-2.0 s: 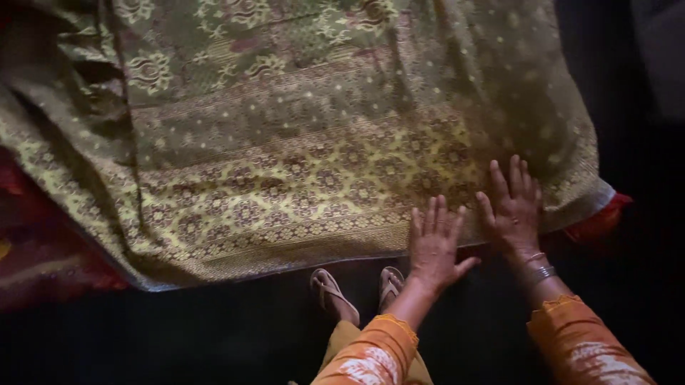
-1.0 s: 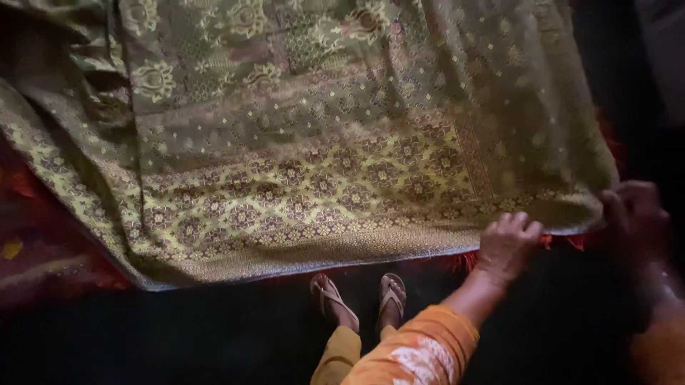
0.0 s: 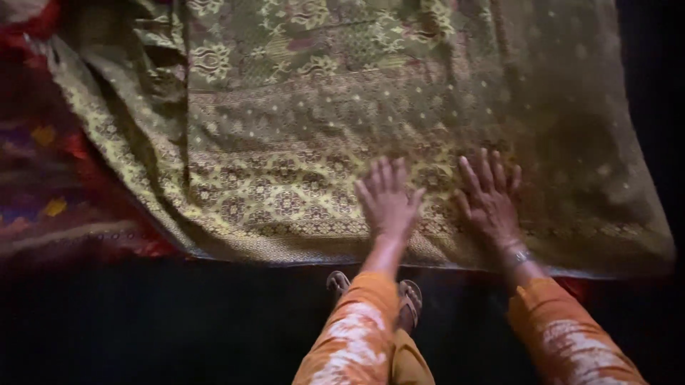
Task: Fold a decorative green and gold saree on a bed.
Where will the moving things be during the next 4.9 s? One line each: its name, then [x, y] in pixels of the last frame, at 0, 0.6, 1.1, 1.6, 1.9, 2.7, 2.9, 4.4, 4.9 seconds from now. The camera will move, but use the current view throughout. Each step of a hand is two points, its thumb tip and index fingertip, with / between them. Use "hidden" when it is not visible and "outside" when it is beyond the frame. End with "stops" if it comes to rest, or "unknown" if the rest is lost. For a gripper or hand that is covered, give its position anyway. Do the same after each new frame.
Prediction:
green and gold saree with red fringe: [369, 123] [349, 127] [313, 133] [253, 142] [218, 156] [181, 148] [191, 138] [159, 107] [165, 109]
left hand: [422, 188]/[395, 157] [289, 216]/[258, 202] [284, 219]/[256, 204] [210, 224]/[203, 210] [160, 222]/[127, 216] [119, 256]/[112, 255] [145, 207]/[135, 196] [104, 170]/[101, 170] [125, 98]/[116, 89]
right hand: [456, 192]/[461, 158] [418, 185]/[427, 154] [286, 226]/[280, 199] [223, 231]/[207, 212] [163, 258]/[150, 241] [159, 270]/[158, 263] [173, 270]/[176, 261] [121, 200]/[120, 170] [109, 202]/[115, 174]

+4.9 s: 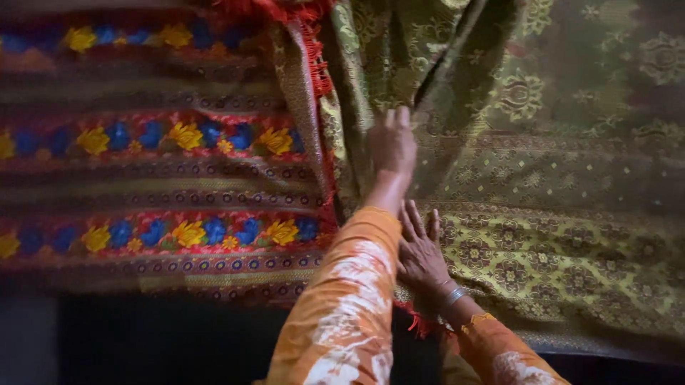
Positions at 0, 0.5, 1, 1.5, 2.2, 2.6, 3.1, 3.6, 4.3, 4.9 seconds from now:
green and gold saree with red fringe: [503, 160] [505, 163] [506, 171] [505, 173] [494, 160] [464, 166] [424, 163] [424, 163] [429, 161] [427, 159]
left hand: [405, 121]/[398, 108] [394, 168]/[396, 178] [402, 314]/[400, 284] [384, 320]/[383, 312] [328, 205]/[342, 201] [309, 220]/[309, 215] [284, 285]/[282, 264] [286, 282]/[285, 264] [287, 275]/[288, 263] [316, 229]/[313, 217]
right hand: [382, 251]/[385, 215] [385, 252]/[388, 216] [405, 322]/[413, 295] [395, 338]/[389, 314] [331, 261]/[339, 243] [317, 257]/[324, 253] [276, 309]/[275, 292] [274, 300]/[289, 280] [275, 309]/[279, 302] [287, 257]/[303, 219]

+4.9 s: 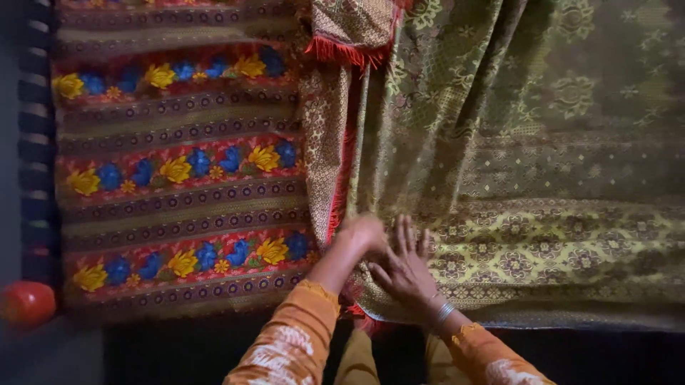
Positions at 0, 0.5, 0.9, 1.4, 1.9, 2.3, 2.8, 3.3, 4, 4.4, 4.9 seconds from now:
green and gold saree with red fringe: [498, 158] [504, 155] [506, 157] [499, 151] [510, 151] [516, 139] [520, 133] [518, 114] [505, 84] [508, 87] [509, 78]
left hand: [385, 235]/[377, 224] [407, 153]/[402, 146] [392, 157]/[382, 146] [393, 159]/[384, 154] [392, 157]/[384, 152] [490, 126]/[483, 99] [445, 105]/[429, 73] [442, 107]/[431, 74] [452, 56]/[440, 38] outside outside
right hand: [372, 263]/[383, 225] [373, 268]/[377, 232] [403, 254]/[399, 223] [446, 147]/[466, 114] [472, 155]/[489, 122] [438, 159]/[446, 122] [442, 154]/[447, 123] [445, 153]/[450, 120] [461, 88]/[467, 65] [462, 88]/[467, 68] [452, 35]/outside

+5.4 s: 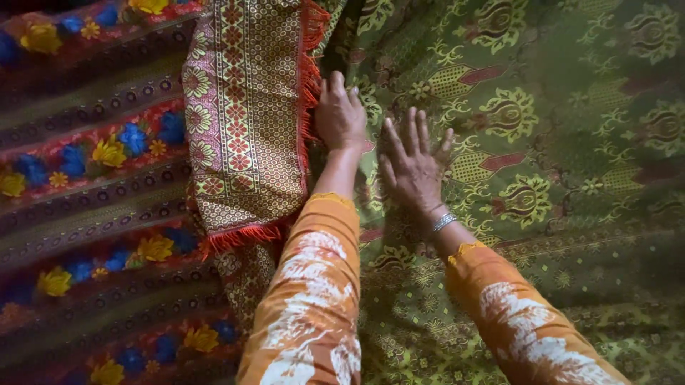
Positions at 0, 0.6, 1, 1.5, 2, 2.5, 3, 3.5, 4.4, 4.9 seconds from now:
green and gold saree with red fringe: [455, 203] [451, 205] [439, 206] [441, 209] [451, 213] [449, 220] [452, 226] [454, 222] [463, 237] [467, 252]
left hand: [354, 85]/[342, 79] [347, 103]/[330, 81] [287, 102]/[287, 99] [344, 135]/[347, 126] [387, 171]/[377, 134] [360, 266]/[352, 235] [354, 323]/[353, 315] [420, 368]/[416, 350] outside outside
right hand: [381, 155]/[389, 116] [373, 159]/[374, 121] [348, 175]/[344, 136] [344, 194]/[334, 166] [354, 305]/[336, 279] [358, 349]/[369, 314] [366, 346]/[367, 332] [428, 368]/[434, 341] outside outside

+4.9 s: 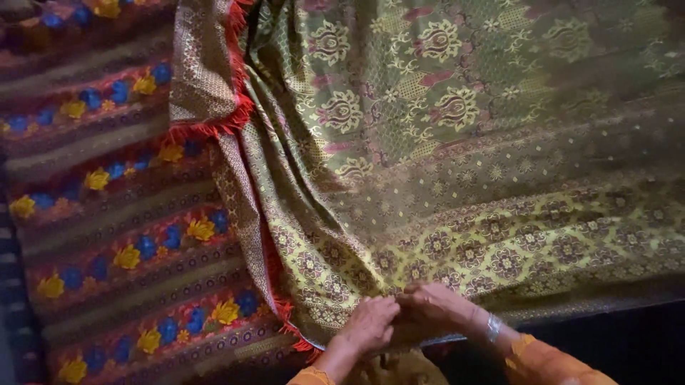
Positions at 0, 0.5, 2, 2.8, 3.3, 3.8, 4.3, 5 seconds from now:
green and gold saree with red fringe: [417, 155] [423, 157] [408, 169] [359, 179] [366, 175] [377, 179] [363, 182] [372, 182]
left hand: [391, 327]/[394, 312] [408, 349]/[401, 311] [324, 289]/[326, 287] [259, 236]/[246, 213] [254, 240]/[252, 220] [270, 281]/[280, 270] [261, 355]/[263, 322] [262, 357]/[270, 335]
right hand: [408, 310]/[401, 302] [421, 341]/[420, 309] [327, 301]/[334, 301] [262, 264]/[272, 248] [259, 296]/[258, 278] [253, 346]/[250, 334] [283, 365]/[286, 328] [295, 384]/[293, 379]

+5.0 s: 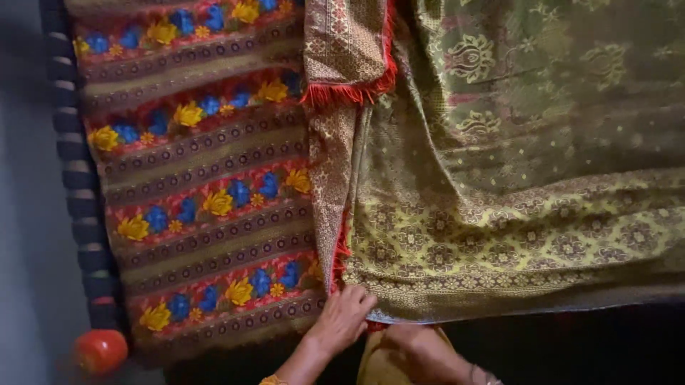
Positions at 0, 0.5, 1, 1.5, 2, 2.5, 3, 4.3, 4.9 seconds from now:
green and gold saree with red fringe: [498, 144] [501, 153] [511, 146] [511, 141] [521, 139] [531, 137] [504, 147] [520, 124] [518, 111]
left hand: [365, 325]/[371, 302] [385, 346]/[373, 330] [484, 319]/[481, 285] [487, 318]/[469, 302] [471, 202]/[441, 164] [432, 203]/[413, 173] [433, 205]/[415, 175] [431, 207]/[407, 177] [575, 163]/[593, 131]
right hand: [395, 354]/[393, 349] [431, 328]/[433, 278] [500, 288]/[503, 271] [519, 246]/[515, 236] [520, 289]/[517, 274] [476, 192]/[486, 161] [626, 182]/[673, 171] [596, 164]/[631, 138] [590, 166]/[624, 143]

